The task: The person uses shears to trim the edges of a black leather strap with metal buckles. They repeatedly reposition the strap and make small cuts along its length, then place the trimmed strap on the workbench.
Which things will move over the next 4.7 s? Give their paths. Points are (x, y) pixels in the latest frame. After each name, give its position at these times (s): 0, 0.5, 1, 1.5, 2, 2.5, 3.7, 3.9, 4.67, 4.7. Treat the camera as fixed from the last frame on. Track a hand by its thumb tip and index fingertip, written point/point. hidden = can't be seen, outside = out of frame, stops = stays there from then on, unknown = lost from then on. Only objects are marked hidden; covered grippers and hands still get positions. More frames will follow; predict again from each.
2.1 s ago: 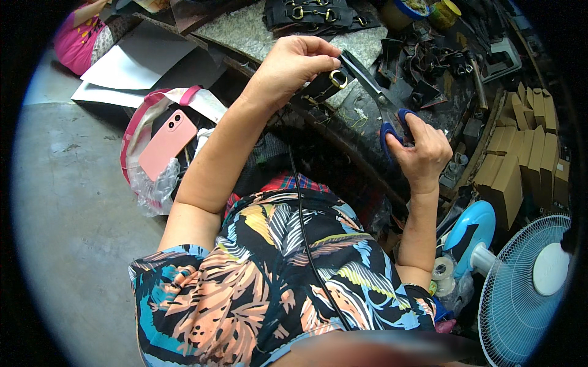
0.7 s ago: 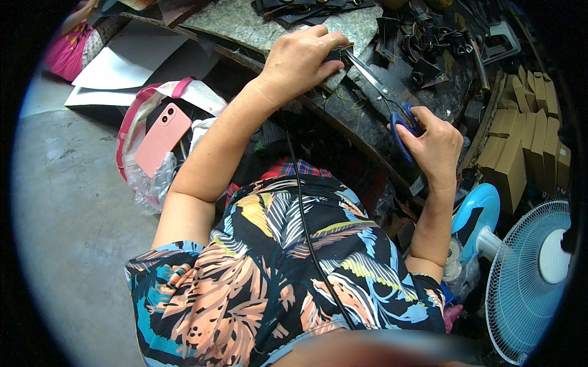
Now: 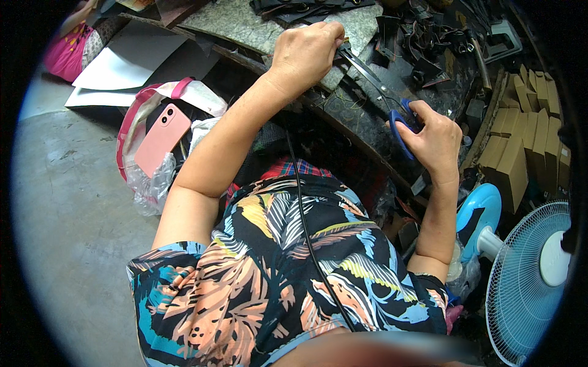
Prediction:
blue-handled shears: (385, 93) (389, 88) (391, 98) (390, 93) (399, 90) (388, 30) (400, 41) (406, 42) stops
black leather strap with buckles: (338, 50) (339, 54) (342, 65) (342, 58) (337, 56) (347, 58) (356, 68) (359, 74) stops
left hand: (339, 39)/(337, 35) (346, 40)/(343, 34) (348, 56)/(348, 46) (348, 43)/(342, 40) (344, 59)/(344, 44) (351, 70)/(354, 42) (361, 64)/(363, 56) (360, 69)/(365, 63) (357, 60)/(353, 54) (357, 59)/(353, 54)
right hand: (396, 120)/(410, 110) (404, 119)/(418, 106) (406, 130)/(420, 118) (405, 124)/(419, 111) (418, 119)/(432, 108) (367, 64)/(376, 50) (364, 73)/(377, 59) (367, 74)/(381, 59) stops

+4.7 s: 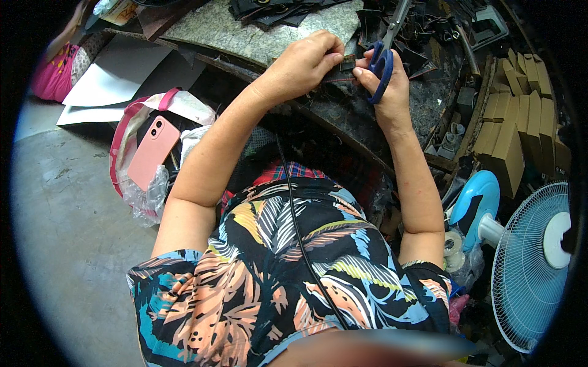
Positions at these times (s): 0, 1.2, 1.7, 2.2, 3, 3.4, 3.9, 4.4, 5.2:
blue-handled shears: (390, 36) (364, 107) (361, 108) (377, 82) (417, 77) (417, 76) (360, 104) (356, 107) (410, 78)
black leather strap with buckles: (338, 72) (331, 61) (325, 57) (338, 68) outside stops
black leather strap with buckles: (368, 31) (368, 31) (368, 31) (368, 31) (368, 31) (370, 36) (361, 38) (337, 49) (351, 75)
left hand: (339, 57)/(335, 52) (336, 46)/(332, 43) (329, 37)/(325, 37) (338, 56)/(332, 52) outside (365, 22)/(368, 8) (343, 25)/(329, 26) (315, 31)/(305, 40) (344, 76)/(342, 65)
right hand: (354, 68)/(365, 54) (394, 118)/(360, 145) (398, 118)/(358, 150) (399, 96)/(368, 116) (415, 101)/(391, 97) (415, 100)/(388, 96) (395, 120)/(342, 140) (395, 124)/(343, 144) (387, 105)/(380, 87)

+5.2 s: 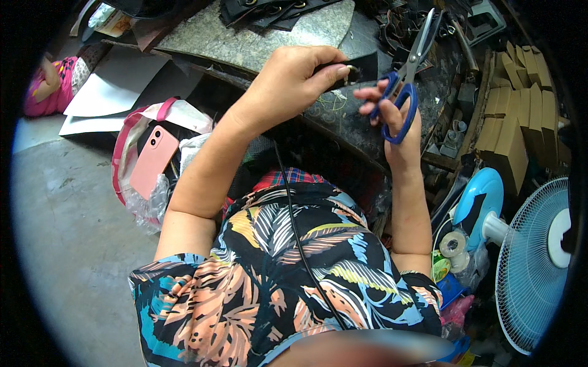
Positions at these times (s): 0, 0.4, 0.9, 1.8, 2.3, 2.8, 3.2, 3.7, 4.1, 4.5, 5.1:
blue-handled shears: (408, 72) (396, 35) (391, 39) (393, 43) (396, 40) (390, 41) (369, 65) (363, 80) (373, 70) (377, 83) (368, 88)
black leather strap with buckles: (347, 71) (334, 58) (343, 69) (337, 70) (334, 68) (316, 68) (304, 56) stops
left hand: (341, 73)/(338, 63) (321, 64)/(325, 60) (332, 78)/(339, 74) (327, 73)/(324, 73) (328, 71)/(332, 60) (319, 69)/(320, 53) (305, 51)/(313, 28) (308, 41)/(305, 39) (308, 37)/(303, 36) (314, 59)/(312, 46) (314, 47)/(311, 45)
right hand: (386, 100)/(378, 83) (361, 62)/(369, 50) (360, 68)/(363, 57) (357, 74)/(364, 58) (366, 65)/(367, 55) (353, 73)/(362, 57) (374, 96)/(390, 84) (380, 109)/(395, 95) (392, 98)/(404, 81) (394, 109)/(409, 97) (382, 116)/(397, 104)

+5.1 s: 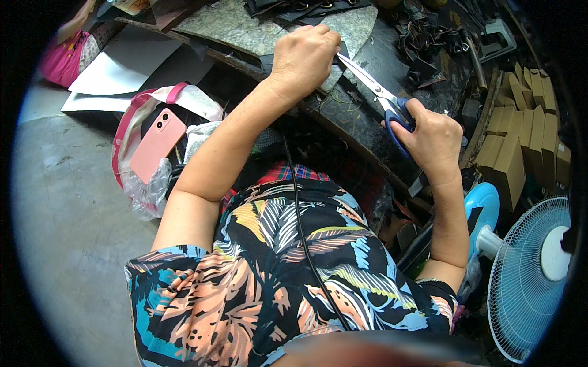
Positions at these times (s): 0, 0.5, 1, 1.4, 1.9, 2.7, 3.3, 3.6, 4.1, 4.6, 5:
blue-handled shears: (382, 94) (385, 84) (372, 84) (367, 93) (369, 83) (360, 80) (415, 79) (386, 91) (381, 87) (380, 90) (367, 85)
black leather strap with buckles: (326, 57) (310, 58) (330, 55) (330, 56) (334, 56) (335, 59) (337, 48) stops
left hand: (335, 47)/(332, 45) (290, 53)/(285, 38) (293, 50)/(301, 32) (300, 56)/(308, 46) (303, 47)/(312, 35) (306, 47)/(301, 43) (310, 56)/(320, 50) (308, 64)/(312, 48) (320, 60)/(324, 54) (302, 48)/(310, 36) (309, 49)/(310, 43)
right hand: (393, 122)/(409, 112) (392, 116)/(409, 106) (387, 114)/(402, 106) (388, 123)/(401, 106) (394, 114)/(406, 97) (388, 108)/(399, 88) (421, 115)/(439, 100) (403, 121)/(414, 107) (400, 121)/(412, 105) (397, 120)/(410, 104) (391, 115)/(405, 99)

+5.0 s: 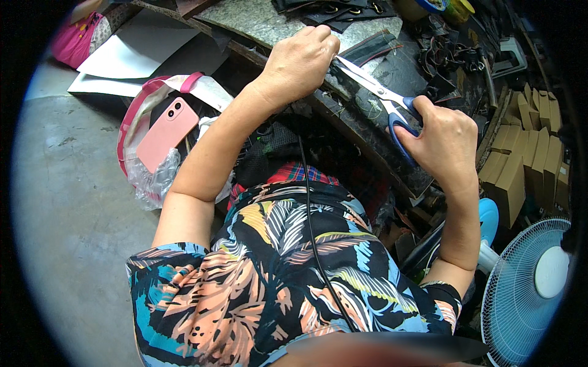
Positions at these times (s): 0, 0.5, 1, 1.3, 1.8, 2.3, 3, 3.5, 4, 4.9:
blue-handled shears: (383, 95) (390, 92) (396, 91) (399, 95) (398, 97) (393, 99) (422, 105) (410, 105) (433, 115) (399, 103)
black leather strap with buckles: (354, 54) (357, 56) (357, 57) (360, 58) (362, 58) (365, 55) (381, 46) (371, 49) (377, 46) (369, 41)
left hand: (329, 52)/(330, 46) (333, 53)/(329, 47) (330, 59)/(329, 51) (337, 60)/(336, 53) (335, 65)/(335, 56) (336, 58)/(334, 51) (370, 63)/(375, 57) (361, 47)/(361, 42) (373, 65)/(374, 58) (366, 42)/(360, 36)
right hand: (404, 127)/(418, 112) (413, 125)/(426, 110) (418, 126)/(434, 108) (422, 129)/(433, 108) (420, 129)/(432, 113) (404, 128)/(421, 119) (432, 137)/(446, 129) (423, 139)/(438, 125) (442, 150)/(455, 134) (408, 132)/(424, 123)

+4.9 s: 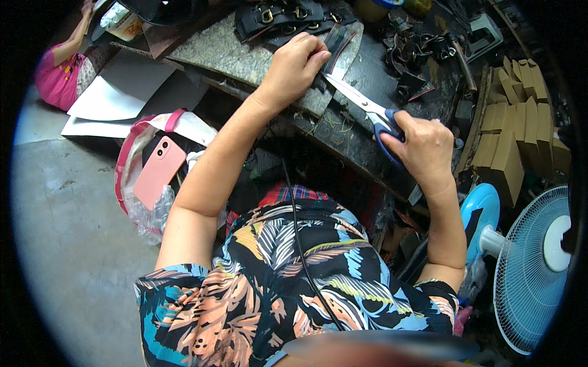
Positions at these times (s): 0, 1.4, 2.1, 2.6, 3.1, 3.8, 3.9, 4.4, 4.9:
blue-handled shears: (371, 108) (408, 116) (374, 111) (377, 112) (382, 126) (369, 114) (366, 112) (388, 103) (403, 91)
black leather strap with buckles: (331, 53) (315, 91) (318, 80) (320, 82) (319, 90) (312, 84) (311, 83) (316, 80) (274, 15)
left hand: (328, 55)/(321, 50) (323, 67)/(321, 67) (321, 75)/(315, 69) (325, 69)/(318, 64) (338, 73)/(326, 70) (328, 63)/(321, 60) (327, 64)/(321, 62) (310, 92)/(312, 77) (308, 23)/outside
right hand: (385, 135)/(399, 123) (407, 138)/(417, 122) (393, 141)/(404, 126) (391, 144)/(406, 129) (397, 156)/(410, 142) (381, 147)/(396, 133) (377, 146)/(393, 133) (389, 129)/(392, 124) (393, 116)/(392, 111)

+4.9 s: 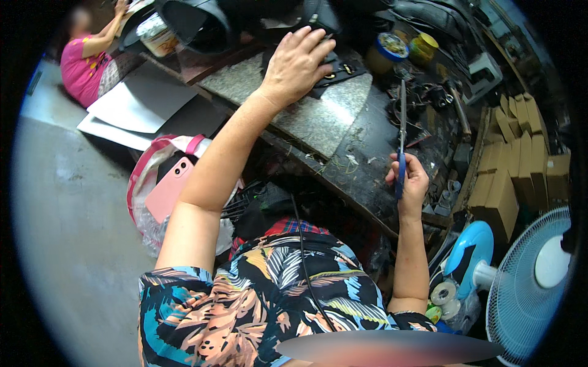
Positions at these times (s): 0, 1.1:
blue-handled shears: (402, 138) (422, 132)
left hand: (326, 72)/(331, 50) (371, 101)/(371, 97)
right hand: (393, 161)/(392, 156) (407, 151)/(402, 148)

